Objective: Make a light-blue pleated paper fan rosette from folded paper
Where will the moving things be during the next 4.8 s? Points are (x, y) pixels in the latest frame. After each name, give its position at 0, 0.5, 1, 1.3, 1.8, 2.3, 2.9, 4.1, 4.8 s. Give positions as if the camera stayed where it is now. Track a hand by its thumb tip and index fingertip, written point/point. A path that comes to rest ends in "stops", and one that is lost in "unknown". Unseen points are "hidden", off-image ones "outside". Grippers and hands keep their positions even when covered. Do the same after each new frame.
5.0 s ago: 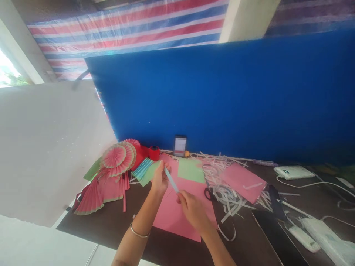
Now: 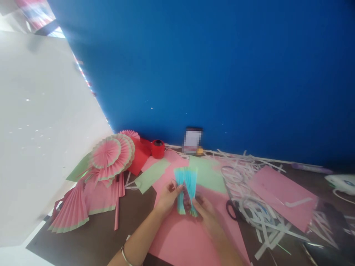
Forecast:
light-blue pleated paper: (191, 189) (194, 188) (192, 189) (191, 190) (195, 189) (195, 190) (188, 190) (181, 188) (183, 188)
left hand: (182, 185)/(174, 190) (178, 182)/(173, 187) (183, 186)/(176, 191) (184, 186)/(177, 192) (182, 185)/(182, 189) (188, 194)/(186, 180) (189, 195)/(187, 180) (181, 188)/(181, 183) (183, 192)/(183, 183)
right hand: (193, 198)/(187, 193) (193, 197)/(188, 193) (193, 197)/(188, 193) (192, 198)/(189, 199) (194, 198)/(192, 198) (194, 198)/(192, 197) (190, 198)/(188, 200) (190, 204)/(191, 202) (191, 199)/(192, 205)

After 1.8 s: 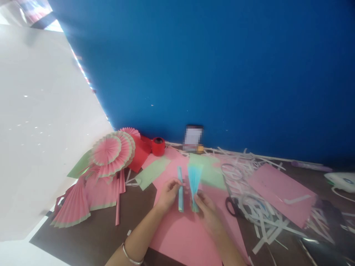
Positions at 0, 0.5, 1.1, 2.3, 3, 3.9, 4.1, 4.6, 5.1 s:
light-blue pleated paper: (195, 186) (194, 187) (188, 187) (180, 185) (183, 185) (186, 184) (185, 184) (181, 187) (177, 187)
light-blue pleated paper: (181, 189) (184, 189) (185, 188) (178, 185) (180, 184) (179, 182) (177, 181) (177, 185) (175, 187)
left hand: (182, 182)/(182, 186) (188, 191)/(186, 177) (189, 192)/(187, 177) (181, 185)/(181, 180) (183, 189)/(183, 180) (183, 185)/(181, 180) (184, 186)/(183, 181) (185, 188)/(184, 184) (181, 182)/(182, 182)
right hand: (194, 195)/(192, 195) (194, 195)/(192, 194) (190, 195)/(188, 196) (190, 201)/(191, 199) (191, 196)/(192, 201) (193, 195)/(190, 193) (191, 195)/(188, 196) stops

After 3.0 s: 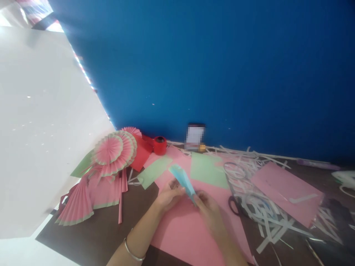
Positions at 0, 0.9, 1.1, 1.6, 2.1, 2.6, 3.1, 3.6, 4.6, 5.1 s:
light-blue pleated paper: (186, 184) (188, 183) (187, 183) (183, 186) (180, 186) (191, 207) (196, 208) (200, 208) (214, 221) (214, 221)
light-blue pleated paper: (183, 183) (181, 181) (180, 180) (179, 184) (178, 186) (184, 195) (177, 189) stops
thin roll of white double-sided tape: (234, 171) (234, 171) (234, 171) (234, 171) (234, 171) (234, 171) (234, 171) (234, 171) (234, 171) (255, 178)
left hand: (185, 188)/(185, 179) (185, 184)/(184, 179) (186, 185)/(186, 180) (187, 187)/(187, 183) (183, 181)/(184, 181) (191, 195)/(196, 196) (181, 178)/(183, 182) (184, 184)/(179, 179) (181, 186)/(182, 185) (180, 183)/(181, 180)
right hand: (194, 195)/(194, 200) (196, 194)/(192, 192) (194, 194)/(191, 196) (192, 195)/(191, 197) (193, 195)/(192, 199) (196, 193)/(194, 194) unknown

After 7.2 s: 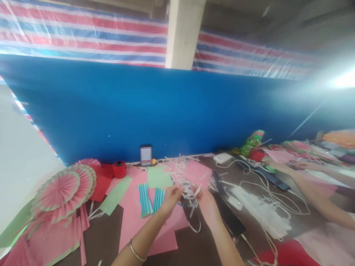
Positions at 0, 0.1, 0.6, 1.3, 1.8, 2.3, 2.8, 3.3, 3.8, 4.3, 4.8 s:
light-blue pleated paper: (145, 200) (145, 200) (145, 200) (144, 192) (149, 188) (156, 181) (163, 188) (166, 191) (155, 185) (166, 189) (169, 194)
thin roll of white double-sided tape: (189, 202) (189, 202) (189, 205) (194, 211) (194, 214) (182, 216) (181, 219) (182, 227) (174, 216) (177, 198) (181, 194)
left hand: (183, 187)/(183, 193) (183, 187)/(182, 193) (182, 186)/(183, 195) (149, 202)/(147, 191) (147, 193)/(149, 191) (160, 191)/(160, 185) (163, 198)/(166, 189) (158, 200)/(163, 196) (156, 197)/(158, 195) (164, 207)/(165, 203) (160, 202)/(153, 202)
right hand: (201, 186)/(196, 187) (206, 186)/(197, 187) (195, 195)/(195, 194) (195, 202)/(197, 201) (195, 202)/(196, 203) (185, 201)/(186, 200) (181, 207)/(182, 208) (176, 221)/(179, 222) (174, 206)/(173, 195) (170, 189)/(181, 173) (182, 185)/(190, 178)

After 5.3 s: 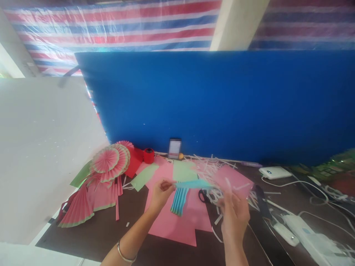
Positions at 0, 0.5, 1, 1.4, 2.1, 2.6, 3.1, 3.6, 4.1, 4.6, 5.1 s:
light-blue pleated paper: (193, 185) (190, 191) (190, 190) (192, 189) (193, 188) (192, 185) (189, 182) (189, 185) (188, 187) (186, 186) (182, 182)
thin roll of white double-sided tape: (219, 199) (203, 214) (195, 204) hidden hidden hidden hidden (193, 201) (194, 205) (193, 208) (189, 206)
left hand: (176, 186)/(171, 186) (175, 185)/(174, 183) (177, 188)/(174, 188) (177, 189)/(174, 189) (176, 190)/(175, 190) (177, 189)/(175, 189) (175, 187)/(175, 185) (173, 185)/(171, 184) (175, 188)/(171, 190) (171, 187)/(165, 193) (182, 198)/(182, 180)
right hand: (224, 192)/(225, 189) (193, 207)/(194, 214) (184, 195)/(184, 200) (184, 191)/(185, 197) (184, 190)/(184, 196) (184, 191)/(184, 194) (184, 194)/(182, 190) (190, 192)/(190, 196) (190, 191)/(191, 183) (189, 191)/(188, 184) (187, 189)/(188, 188)

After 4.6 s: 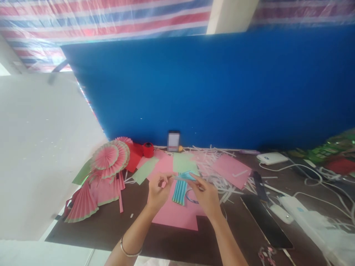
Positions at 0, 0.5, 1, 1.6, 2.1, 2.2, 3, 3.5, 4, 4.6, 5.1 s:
light-blue pleated paper: (186, 176) (182, 172) (177, 173) (174, 172) stops
thin roll of white double-sided tape: (194, 196) (190, 195) (194, 189) (198, 186) (197, 185) (196, 185) (194, 183) (194, 184) (195, 182) stops
left hand: (172, 178)/(166, 184) (182, 188)/(181, 170) (171, 167)/(175, 168) (164, 162)/(167, 163) (165, 163)/(167, 164) (164, 162)/(167, 164) (160, 161)/(165, 161) (160, 160)/(164, 162) (163, 161)/(169, 163) (173, 168)/(175, 167) (168, 167)/(174, 167)
right hand: (189, 181)/(188, 174) (188, 179)/(188, 178) (186, 183)/(185, 178) (194, 188)/(183, 181) (194, 182)/(184, 178) (196, 182)/(185, 177) (199, 188)/(183, 178) (198, 189)/(183, 180) (194, 187)/(185, 181) stops

